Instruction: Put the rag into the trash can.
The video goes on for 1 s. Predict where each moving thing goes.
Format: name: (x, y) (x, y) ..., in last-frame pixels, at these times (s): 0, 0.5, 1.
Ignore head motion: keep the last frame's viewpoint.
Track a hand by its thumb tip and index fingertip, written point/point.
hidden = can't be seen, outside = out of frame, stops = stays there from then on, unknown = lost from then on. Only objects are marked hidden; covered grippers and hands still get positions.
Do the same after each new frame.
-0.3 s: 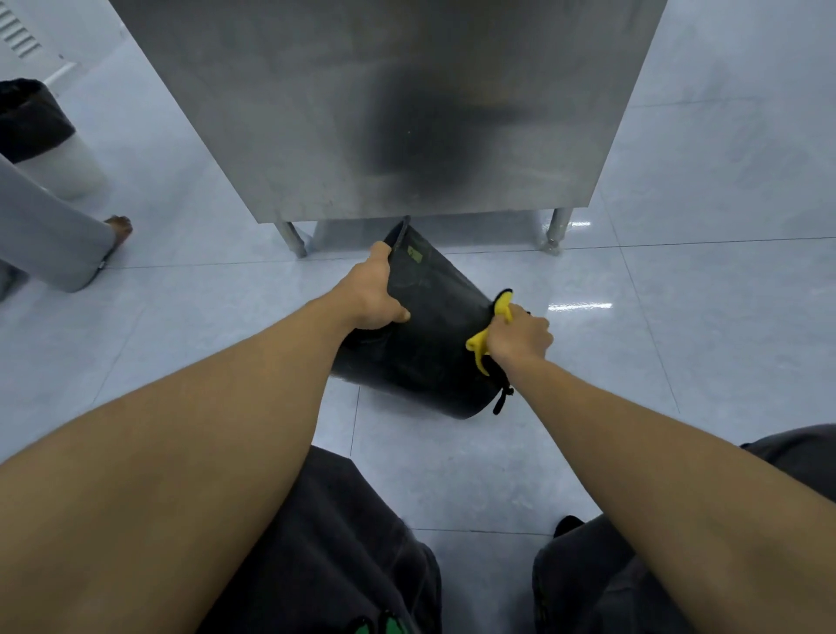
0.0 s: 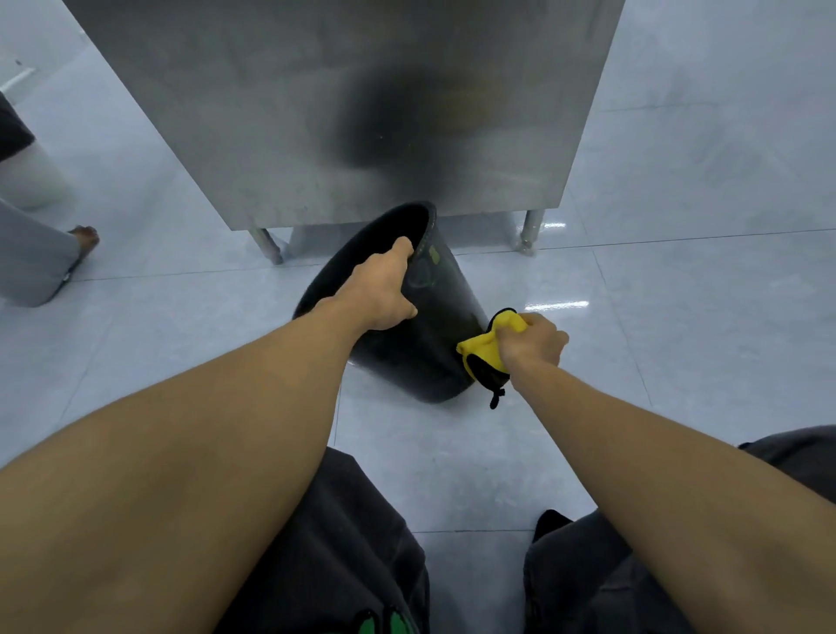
black plastic trash can: (398, 307) (412, 297) (424, 309)
yellow and black rag: (491, 350) (524, 300) (549, 303)
left hand: (414, 311)/(412, 268) (439, 332)/(459, 309) (475, 384)/(459, 351)
right hand: (504, 326)/(513, 321) (526, 270)/(536, 257) (507, 270)/(533, 246)

